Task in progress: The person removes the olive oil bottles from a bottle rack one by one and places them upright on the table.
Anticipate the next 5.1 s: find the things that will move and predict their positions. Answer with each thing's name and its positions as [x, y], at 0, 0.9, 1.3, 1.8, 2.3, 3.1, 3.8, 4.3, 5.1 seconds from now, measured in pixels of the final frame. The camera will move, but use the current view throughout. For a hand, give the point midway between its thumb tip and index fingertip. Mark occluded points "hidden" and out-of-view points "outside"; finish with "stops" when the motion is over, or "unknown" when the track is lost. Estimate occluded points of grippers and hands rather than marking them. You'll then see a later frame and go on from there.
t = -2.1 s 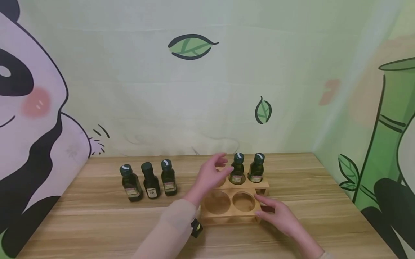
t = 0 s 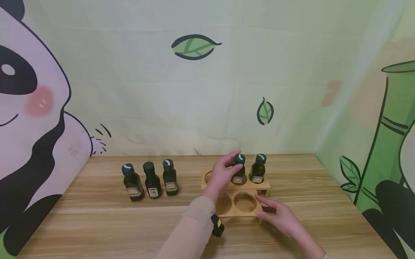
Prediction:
dark green olive oil bottle: [239, 170] [237, 167] [238, 166] [229, 169] [215, 174] [186, 185] [171, 199] [168, 201] [166, 203]
left hand: [236, 155] [234, 151] [234, 149] [226, 151] [213, 155] [185, 166] [171, 179] [169, 181] [167, 183]

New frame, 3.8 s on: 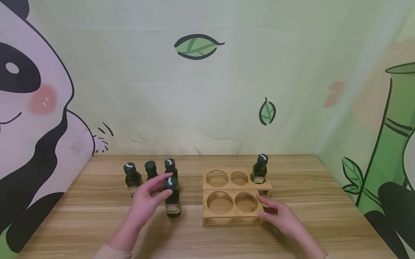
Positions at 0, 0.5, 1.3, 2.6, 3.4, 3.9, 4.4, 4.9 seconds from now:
left hand: [173, 178] [170, 181] [169, 182] [177, 174] [202, 168] [224, 170] [238, 171] [249, 169]

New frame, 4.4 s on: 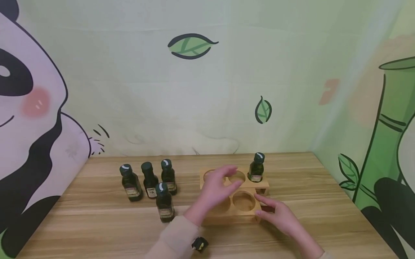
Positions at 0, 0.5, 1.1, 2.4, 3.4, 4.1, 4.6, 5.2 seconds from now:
dark green olive oil bottle: [256, 168] [256, 168] [256, 168] [257, 167] [256, 166] [252, 163] [247, 169] [236, 182]
left hand: [235, 170] [245, 168] [250, 160] [255, 154] [251, 150] [248, 145] [242, 149] [234, 161]

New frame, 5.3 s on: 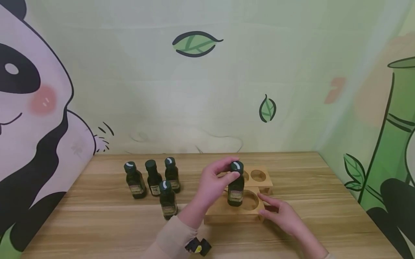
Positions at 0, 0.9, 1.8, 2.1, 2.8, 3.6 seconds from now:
dark green olive oil bottle: [236, 184] [204, 200] [169, 212] [158, 213] [148, 204] [148, 203]
left hand: [235, 163] [204, 178] [170, 188] [159, 188] [149, 182] [148, 181]

